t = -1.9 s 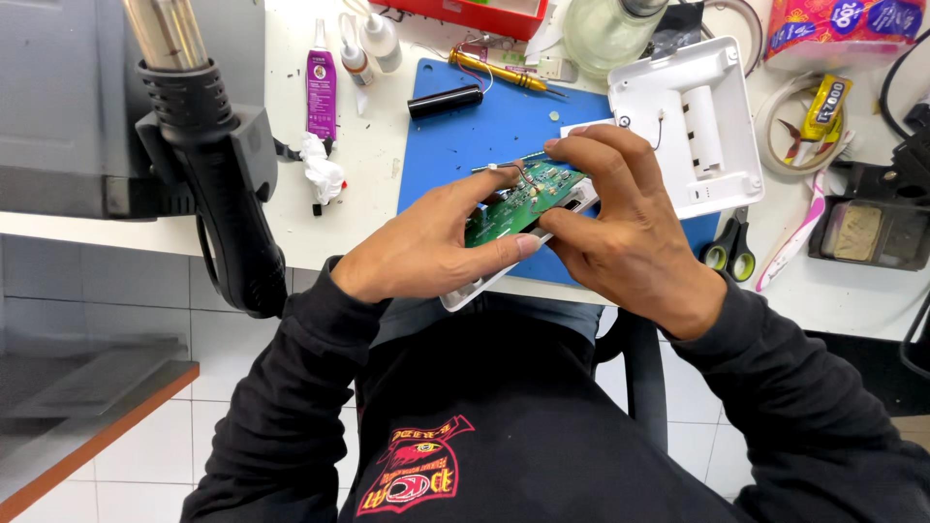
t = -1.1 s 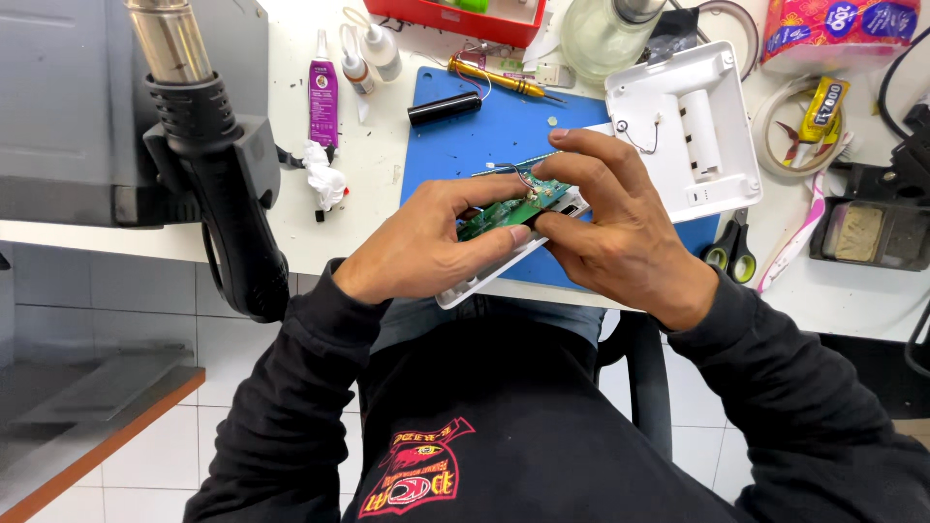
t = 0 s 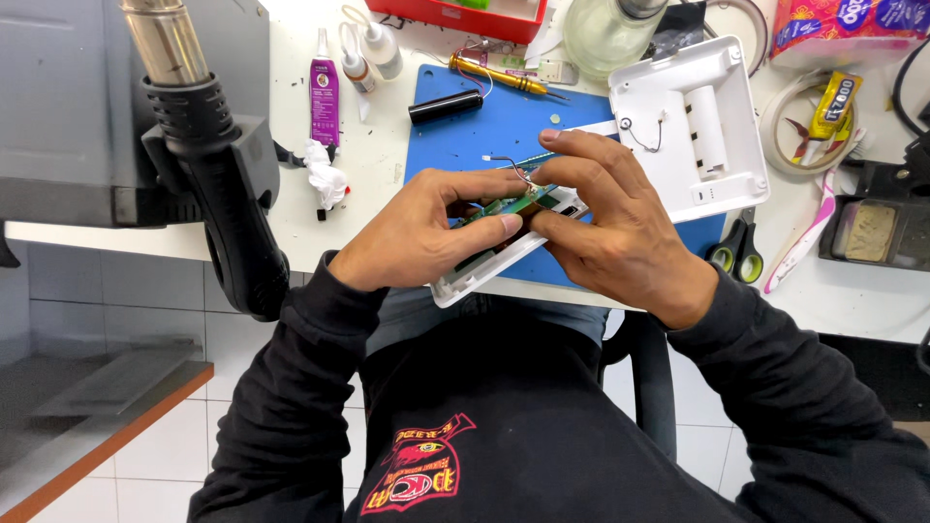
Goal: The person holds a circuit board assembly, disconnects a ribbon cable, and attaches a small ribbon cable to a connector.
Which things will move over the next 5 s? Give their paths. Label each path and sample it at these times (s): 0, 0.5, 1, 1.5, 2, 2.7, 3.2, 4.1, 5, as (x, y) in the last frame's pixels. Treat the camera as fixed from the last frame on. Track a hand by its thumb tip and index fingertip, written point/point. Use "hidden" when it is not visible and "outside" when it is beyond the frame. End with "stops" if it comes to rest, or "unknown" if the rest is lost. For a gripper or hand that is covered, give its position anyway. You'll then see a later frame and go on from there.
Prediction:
green circuit board: (507, 206) (508, 206) (506, 204) (505, 203) (513, 206) (520, 210) (522, 208) (532, 208) (539, 196)
white plastic front casing: (500, 257) (500, 256) (500, 256) (500, 255) (505, 259) (503, 265) (504, 263) (527, 254) (532, 247)
left hand: (519, 222)/(538, 185) (518, 220)/(541, 193) (516, 220)/(540, 193) (516, 218)/(540, 192) (525, 236)/(544, 205) (527, 223)/(546, 196) (530, 233)/(548, 202) (534, 239)/(548, 199) (519, 212)/(512, 231)
right hand: (535, 207)/(541, 221) (533, 209)/(543, 222) (534, 212)/(543, 224) (537, 208)/(544, 227) (538, 225)/(549, 225) (522, 234)/(523, 244) (536, 213)/(543, 236) (553, 208)/(556, 232) (550, 206)/(553, 232)

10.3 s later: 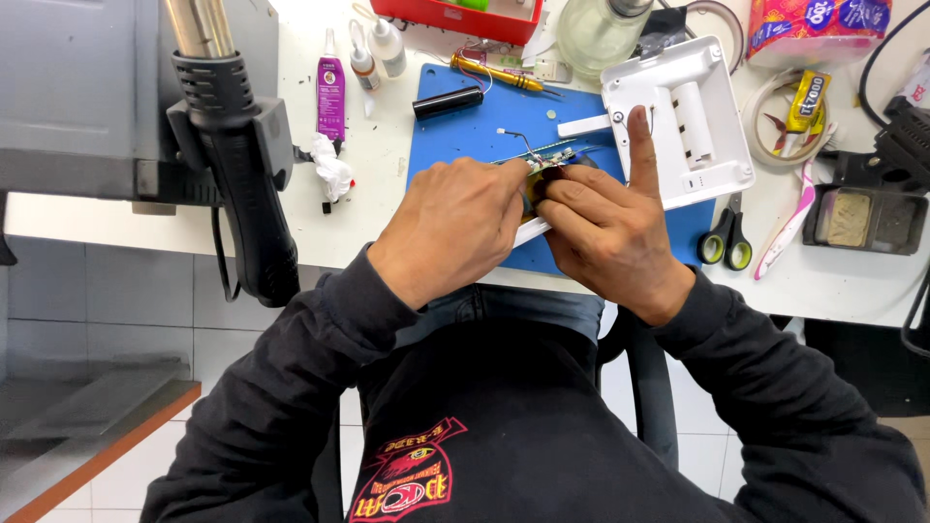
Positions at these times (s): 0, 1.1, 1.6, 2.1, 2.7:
left hand: (514, 179)/(514, 194) (516, 171)/(500, 204) (501, 191)/(526, 188) (497, 193)/(515, 194) (524, 210)/(535, 184)
right hand: (542, 194)/(544, 215) (540, 192)/(544, 214) (535, 189)/(545, 203) (542, 187)/(551, 206) (548, 179)/(558, 201)

